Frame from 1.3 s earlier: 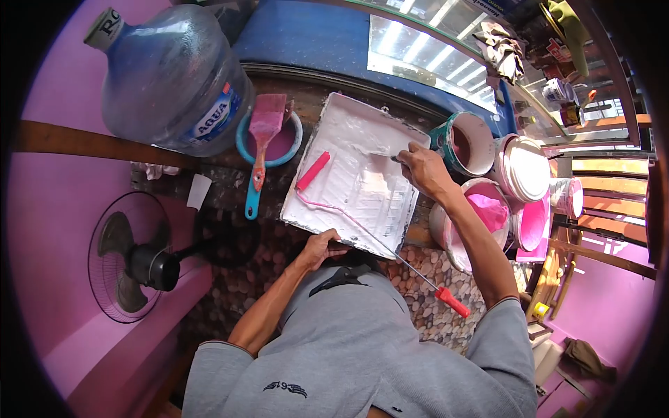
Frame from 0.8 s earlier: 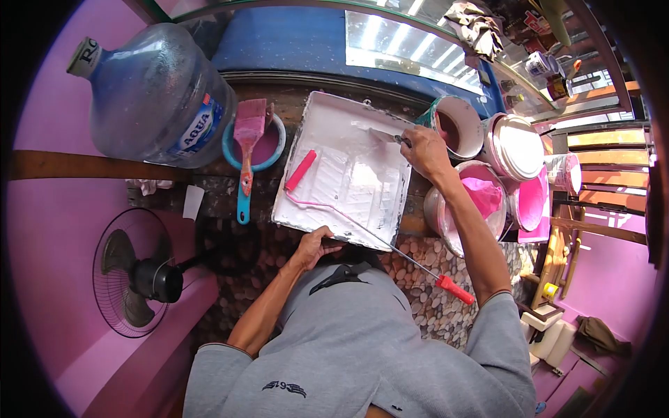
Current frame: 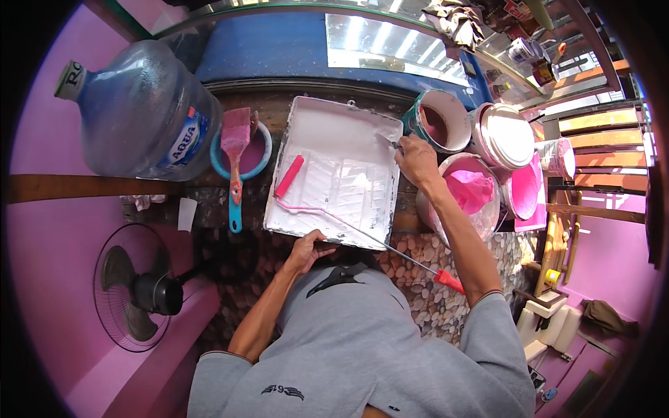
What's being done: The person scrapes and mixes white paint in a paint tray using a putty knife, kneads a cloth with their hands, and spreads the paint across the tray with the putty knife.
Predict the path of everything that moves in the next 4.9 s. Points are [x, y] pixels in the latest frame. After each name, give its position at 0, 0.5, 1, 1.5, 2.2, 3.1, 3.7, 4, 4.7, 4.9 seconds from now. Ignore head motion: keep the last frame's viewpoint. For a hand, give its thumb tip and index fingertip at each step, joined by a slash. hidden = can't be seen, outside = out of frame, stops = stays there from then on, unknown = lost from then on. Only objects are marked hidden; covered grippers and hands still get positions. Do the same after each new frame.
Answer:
small paint-covered brush / putty knife: [391, 143] [390, 168] [385, 169] [387, 165] [370, 156] [346, 148] [334, 143] [324, 144] [380, 157] [373, 156]
right hand: [399, 152]/[403, 147] [396, 185]/[403, 181] [390, 184]/[396, 177] [391, 183]/[397, 178] [374, 171]/[379, 165] [348, 160]/[352, 155] [337, 154]/[338, 151] [335, 152]/[337, 149] [382, 175]/[389, 168] [379, 174]/[383, 168]

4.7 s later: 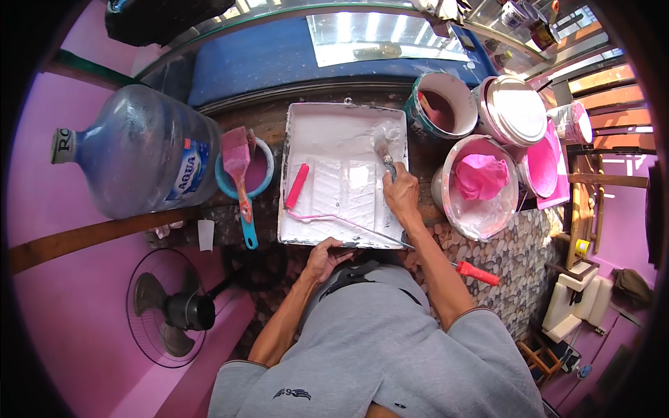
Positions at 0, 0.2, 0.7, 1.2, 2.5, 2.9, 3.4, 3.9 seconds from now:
white paint tray: [344, 173] [345, 174] [344, 175] [344, 175] [348, 175] [351, 180] [352, 190] [358, 198]
small paint-covered brush / putty knife: [385, 154] [376, 154] [396, 164] [398, 170] [402, 177] [406, 178] [407, 185] [412, 191]
pink paint roller with red handle: [364, 229] [364, 229] [364, 229] [364, 229] [367, 227] [374, 234] [379, 245] [380, 253]
left hand: [337, 241]/[344, 240] [338, 242]/[344, 241] [334, 240]/[344, 238] [332, 239]/[343, 236] [307, 205]/[296, 201] [314, 218]/[304, 215] [310, 231]/[300, 224] [309, 243]/[295, 232]
right hand: [389, 172]/[396, 163] [385, 172]/[389, 164] [401, 183]/[410, 178] [398, 186]/[402, 187] [395, 190]/[394, 184] [402, 193]/[401, 188] [404, 199]/[402, 195] [411, 205]/[409, 200]

